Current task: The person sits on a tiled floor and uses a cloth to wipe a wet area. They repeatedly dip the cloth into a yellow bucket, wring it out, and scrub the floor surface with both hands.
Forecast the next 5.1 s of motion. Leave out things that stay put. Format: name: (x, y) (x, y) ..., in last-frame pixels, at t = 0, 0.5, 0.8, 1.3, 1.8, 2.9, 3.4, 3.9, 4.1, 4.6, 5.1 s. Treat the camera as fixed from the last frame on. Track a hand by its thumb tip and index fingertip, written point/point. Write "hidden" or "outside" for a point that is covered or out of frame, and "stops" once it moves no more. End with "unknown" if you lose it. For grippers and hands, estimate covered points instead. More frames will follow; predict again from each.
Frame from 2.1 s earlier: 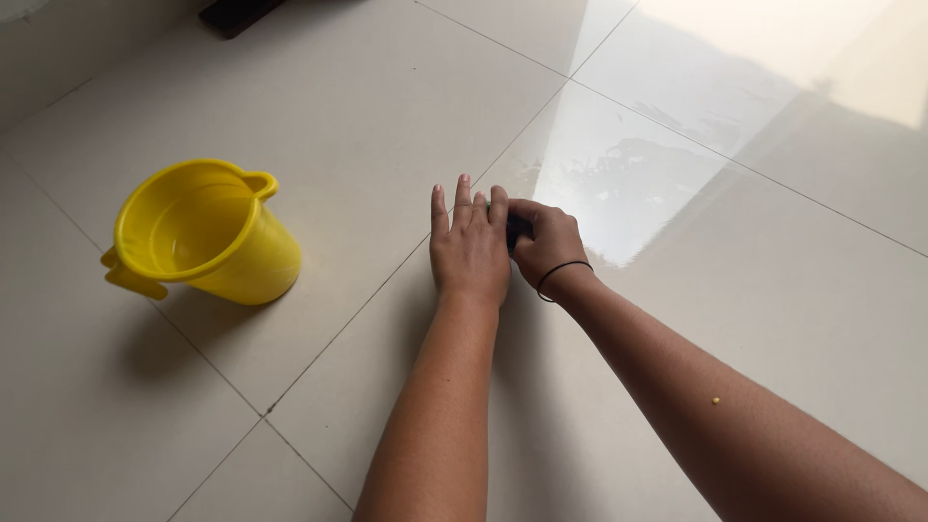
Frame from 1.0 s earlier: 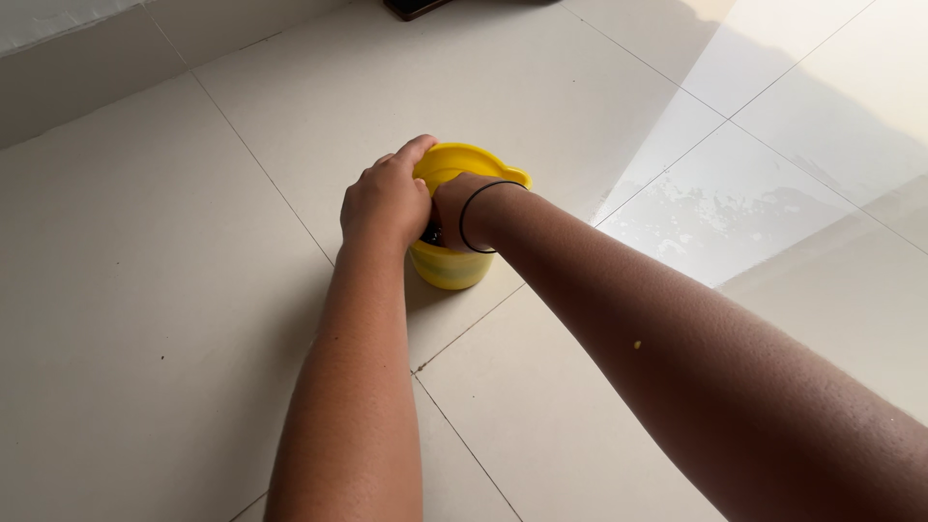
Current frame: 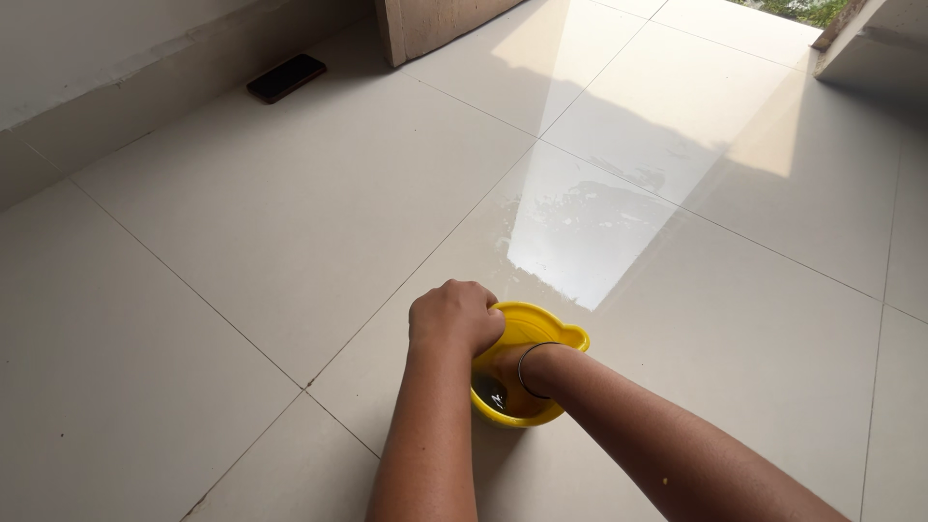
yellow plastic bucket with handle and spout: (522, 362) (549, 347) (550, 338) (552, 335) (551, 336) (544, 335) (547, 334) (560, 345) stops
blue star-patterned cloth: (492, 391) (527, 385) (539, 376) (537, 368) (531, 367) (535, 364) (536, 370) (531, 358) (548, 342) (544, 342) (554, 313)
left hand: (481, 317)/(487, 312) (499, 306)/(503, 298) (502, 303)/(509, 292) (503, 301)/(513, 296) (484, 275)/(503, 291) (480, 269)/(502, 288) (479, 268)/(502, 289) (530, 276)/(521, 265) (574, 368)/(544, 284) (508, 344)/(520, 336) (526, 320)/(553, 295)
right hand: (512, 404)/(496, 393) (540, 389)/(522, 374) (547, 380)/(527, 361) (553, 380)/(528, 356) (535, 378)/(531, 368) (544, 372)/(539, 363) (546, 372)/(541, 362) (541, 365)/(533, 358) (559, 317)/(556, 313) (568, 342)/(561, 315) (550, 338)/(547, 289)

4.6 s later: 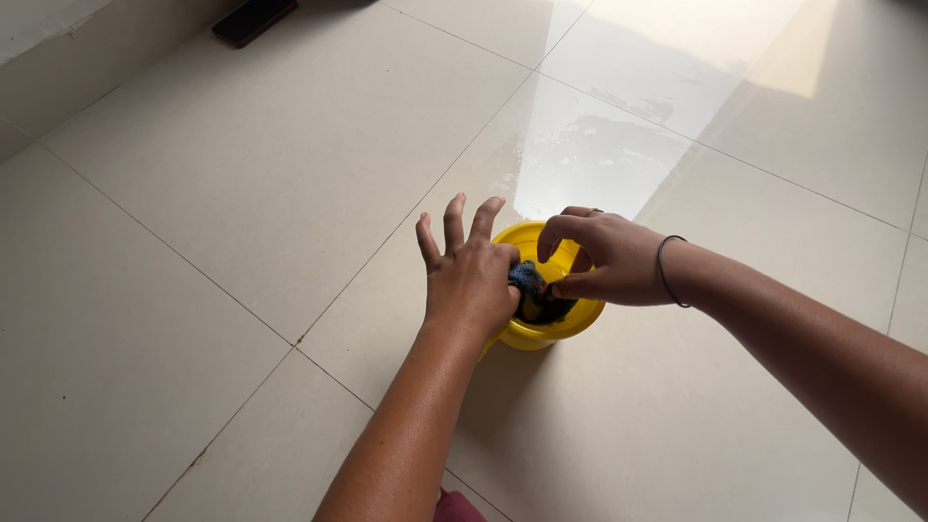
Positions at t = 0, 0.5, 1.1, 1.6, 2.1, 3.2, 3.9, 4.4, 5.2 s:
blue star-patterned cloth: (536, 290) (545, 259) (563, 274) (558, 268) (561, 274) (537, 263) (549, 262) (558, 261) (550, 255)
left hand: (498, 294)/(511, 284) (515, 267)/(544, 239) (555, 201)/(559, 237) (536, 206)/(560, 246) (544, 213)/(555, 262) (561, 237)/(565, 247) (562, 260)/(554, 265) (563, 224)/(567, 229) (575, 242)/(561, 280)
right hand: (561, 288)/(554, 260) (541, 285)/(539, 233) (557, 275)/(566, 184) (551, 258)/(559, 233) (554, 274)/(564, 252) (575, 279)/(578, 259) (536, 219)/(522, 218) (570, 206)/(545, 204) (552, 220)/(533, 203)

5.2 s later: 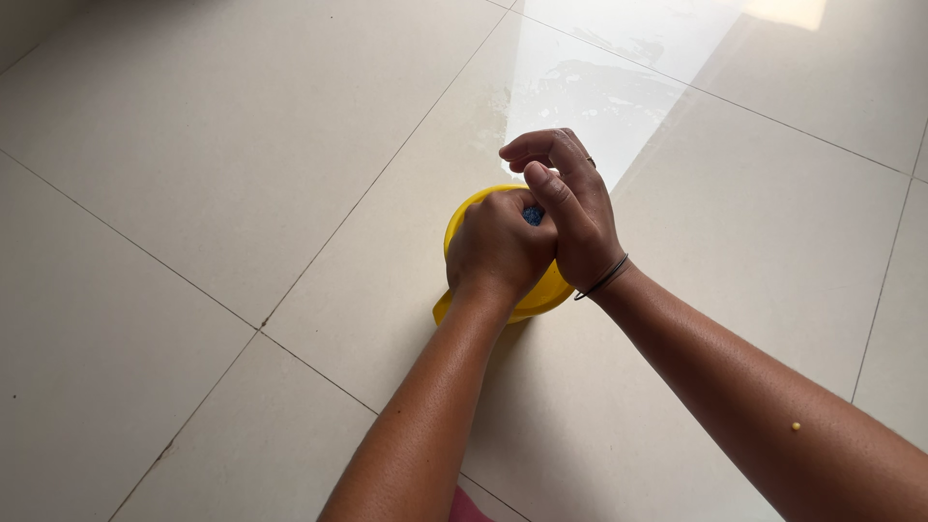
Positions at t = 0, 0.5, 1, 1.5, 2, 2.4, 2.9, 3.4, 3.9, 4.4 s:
yellow plastic bucket with handle and spout: (509, 257) (509, 257) (509, 257) (509, 257) (509, 257) (509, 257) (509, 257) (509, 257) (509, 257) (373, 229)
blue star-patterned cloth: (532, 216) (534, 221) (536, 218) (545, 133) (589, 125) (666, 118) (707, 78) (654, 216) (621, 206) (513, 185)
left hand: (560, 201)/(545, 244) (554, 212)/(539, 243) (555, 203)/(546, 234) (569, 136)/(536, 101) (572, 73)/(583, 79) (665, 146)/(606, 98) (624, 101)/(612, 88) (677, 255)/(651, 182) (598, 234)/(589, 178) (495, 217)/(475, 161)
right hand: (531, 175)/(510, 156) (529, 179)/(507, 165) (532, 168)/(507, 163) (573, 112)/(577, 117) (623, 110)/(636, 71) (681, 55)/(644, 53) (811, 40)/(765, 34) (655, 209)/(647, 194) (605, 205)/(611, 164) (486, 184)/(490, 142)

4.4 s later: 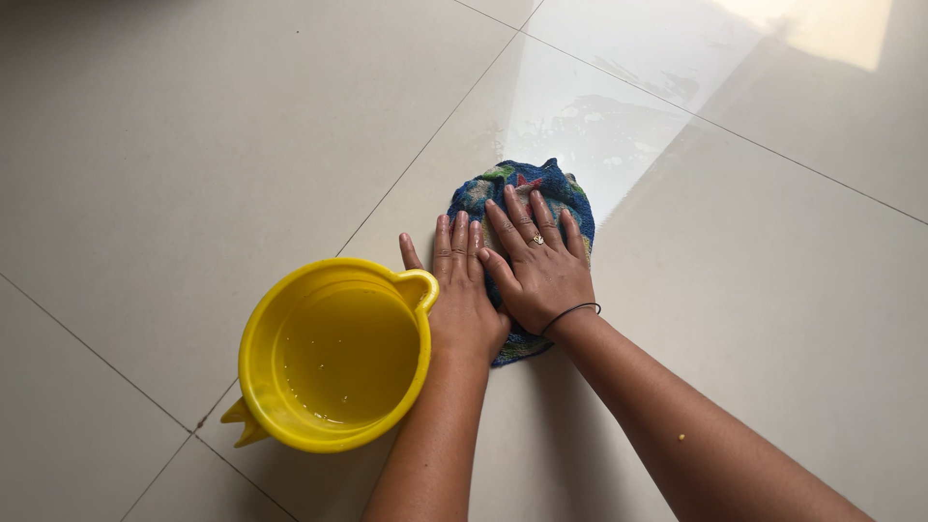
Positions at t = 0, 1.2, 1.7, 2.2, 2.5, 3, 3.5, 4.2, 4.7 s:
yellow plastic bucket with handle and spout: (336, 355) (198, 351) stops
blue star-patterned cloth: (519, 254) (477, 315) (511, 323) (403, 242) (375, 273) (545, 327) (544, 250) (553, 310) (654, 379)
left hand: (496, 290)/(474, 223) (504, 356)/(437, 293) (533, 329)/(500, 251) (407, 257)/(363, 198) (392, 291)/(326, 238) (550, 333)/(496, 262) (543, 253)/(511, 186) (555, 326)/(524, 258) (602, 321)/(599, 321)
right hand: (487, 254)/(493, 202) (477, 332)/(453, 280) (526, 309)/(509, 256) (420, 227)/(373, 194) (392, 270)/(350, 243) (553, 319)/(539, 268) (535, 236)/(533, 186) (550, 317)/(543, 258) (693, 306)/(682, 271)

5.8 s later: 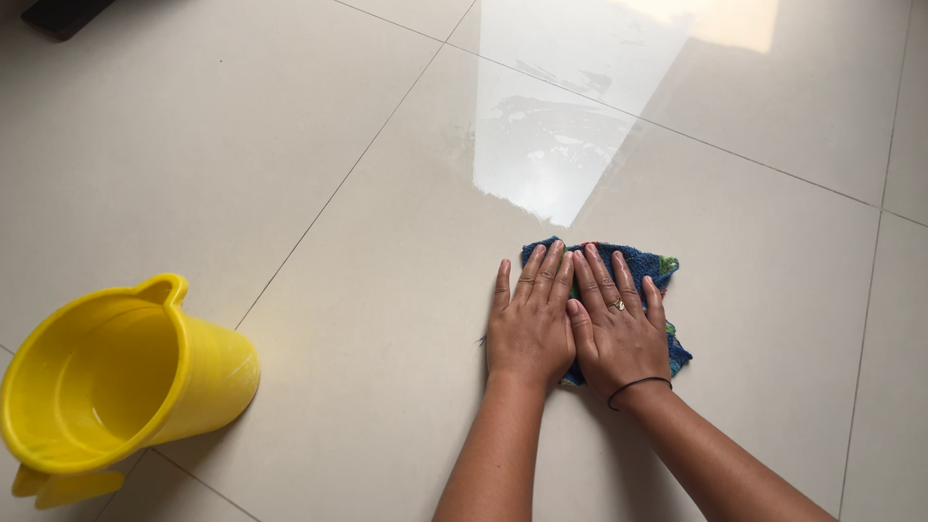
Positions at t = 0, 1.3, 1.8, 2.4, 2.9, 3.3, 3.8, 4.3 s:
blue star-patterned cloth: (597, 307) (592, 318) (575, 207) (603, 227) (629, 296) (638, 247) (631, 254) (599, 311)
left hand: (568, 301)/(567, 250) (557, 324)/(540, 268) (549, 203)/(533, 160) (577, 225)/(562, 177) (598, 300)/(588, 244) (614, 243)/(598, 193) (605, 256)/(594, 207) (567, 316)/(554, 263)
right hand: (574, 307)/(576, 256) (565, 326)/(556, 270) (559, 204)/(547, 162) (587, 223)/(578, 181) (611, 297)/(604, 245) (623, 244)/(611, 201) (615, 254)/(607, 210) (579, 311)/(567, 259)

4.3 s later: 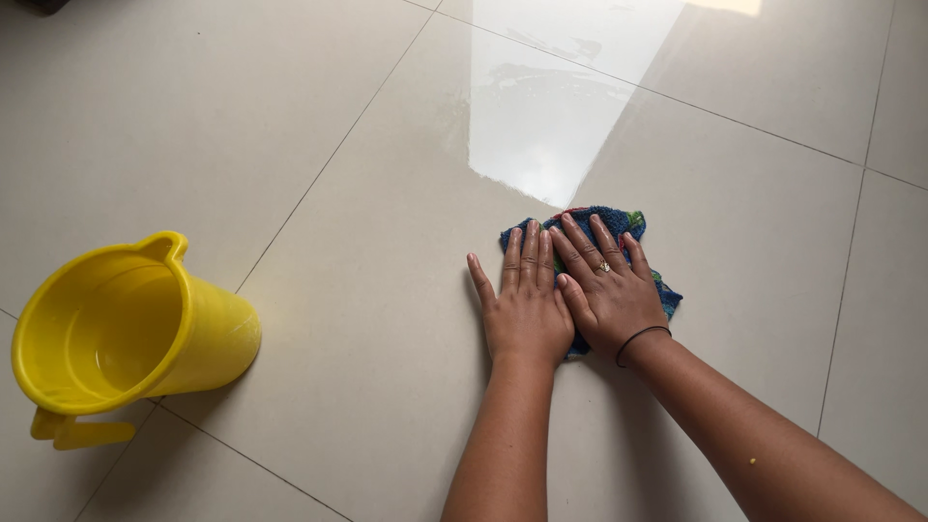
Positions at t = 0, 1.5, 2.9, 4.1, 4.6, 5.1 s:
blue star-patterned cloth: (586, 278) (519, 318) (565, 311) (448, 320) (442, 316) (457, 230)
left hand: (555, 285)/(542, 233) (499, 341)/(478, 284) (546, 320)/(534, 265) (438, 334)/(415, 273) (435, 329)/(414, 269) (458, 233)/(425, 188)
right hand: (566, 279)/(554, 228) (502, 319)/(493, 297) (553, 318)/(556, 268) (452, 347)/(428, 307) (450, 360)/(422, 309) (473, 253)/(437, 215)

